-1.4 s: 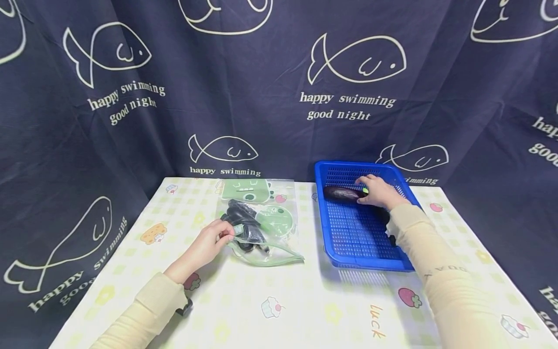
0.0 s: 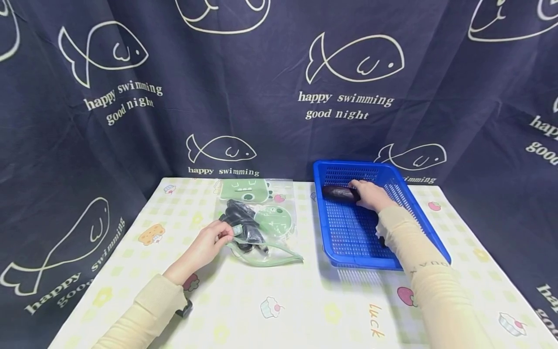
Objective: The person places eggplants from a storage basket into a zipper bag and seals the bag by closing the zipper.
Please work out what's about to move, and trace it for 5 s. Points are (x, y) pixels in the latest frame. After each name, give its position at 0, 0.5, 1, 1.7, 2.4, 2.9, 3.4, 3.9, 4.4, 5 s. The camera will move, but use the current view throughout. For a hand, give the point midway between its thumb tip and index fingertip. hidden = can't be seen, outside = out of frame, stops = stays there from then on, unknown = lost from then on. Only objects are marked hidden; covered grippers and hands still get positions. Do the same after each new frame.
large glossy purple eggplant: (349, 196) (349, 193) (350, 192) (352, 188) (352, 185) (348, 187) (342, 193) (335, 206) (326, 218) (318, 236)
right hand: (359, 195) (358, 194) (359, 192) (361, 190) (360, 187) (354, 190) (348, 196) (338, 209) (329, 222) (320, 237)

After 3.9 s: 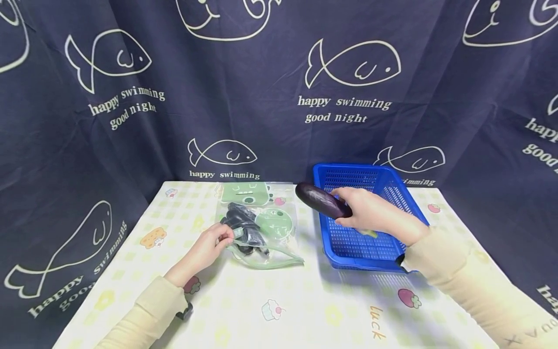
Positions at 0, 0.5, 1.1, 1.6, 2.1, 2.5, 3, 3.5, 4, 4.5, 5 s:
large glossy purple eggplant: (334, 207) (326, 218) (317, 236) (313, 249) (308, 267) (305, 278) (302, 279) (297, 275) (293, 270) (288, 265) (283, 259)
right hand: (337, 210) (329, 223) (320, 238) (316, 252) (311, 270) (308, 280) (307, 281) (304, 279) (302, 276) (297, 270) (290, 263)

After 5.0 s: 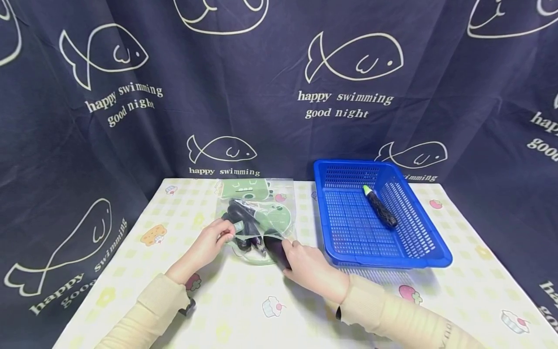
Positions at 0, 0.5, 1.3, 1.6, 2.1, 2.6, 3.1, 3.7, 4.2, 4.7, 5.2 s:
large glossy purple eggplant: (283, 257) (279, 252) (280, 252) (280, 252) (279, 251) (274, 241) (267, 234) (266, 233) (266, 231) (264, 230) (262, 226)
right hand: (290, 261) (285, 257) (295, 273) (296, 273) (297, 269) (293, 262) (289, 255) (290, 257) (297, 260) (297, 256) (292, 252)

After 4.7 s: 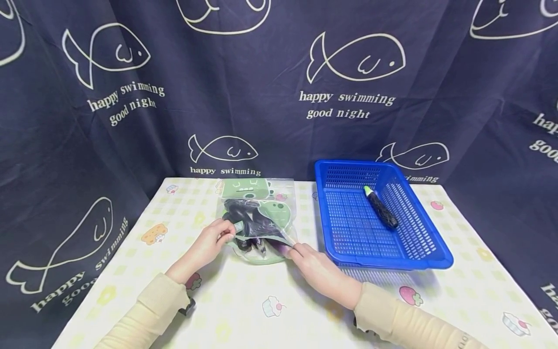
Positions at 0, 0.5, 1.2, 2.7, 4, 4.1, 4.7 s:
large glossy purple eggplant: (265, 230) (262, 226) (258, 222) stops
right hand: (297, 257) (292, 252) (287, 243) (297, 247) (342, 204) (347, 200) (363, 194)

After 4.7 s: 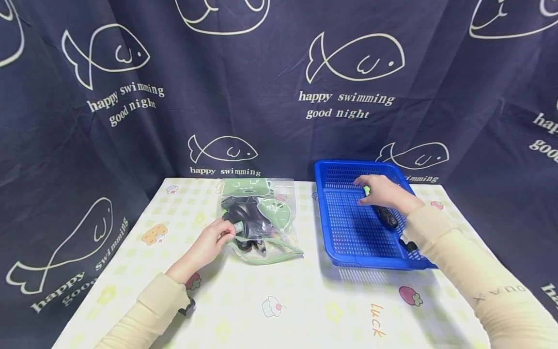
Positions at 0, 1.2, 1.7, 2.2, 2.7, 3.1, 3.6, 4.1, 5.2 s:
slim black eggplant with bright green stem: (381, 209) (381, 210) (382, 209) (382, 210) (382, 210) (380, 210) (375, 206) (370, 204) (358, 201)
right hand: (362, 194) (379, 202) (384, 207) unknown

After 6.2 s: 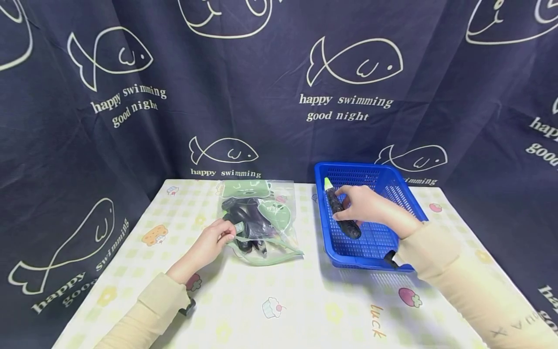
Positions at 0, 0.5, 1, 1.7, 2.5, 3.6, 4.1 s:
slim black eggplant with bright green stem: (339, 210) (330, 222) (319, 240) (308, 265) (296, 275) (286, 267) (280, 261)
right hand: (340, 207) (330, 219) (321, 236) (308, 263) (297, 277) (289, 269) (286, 266)

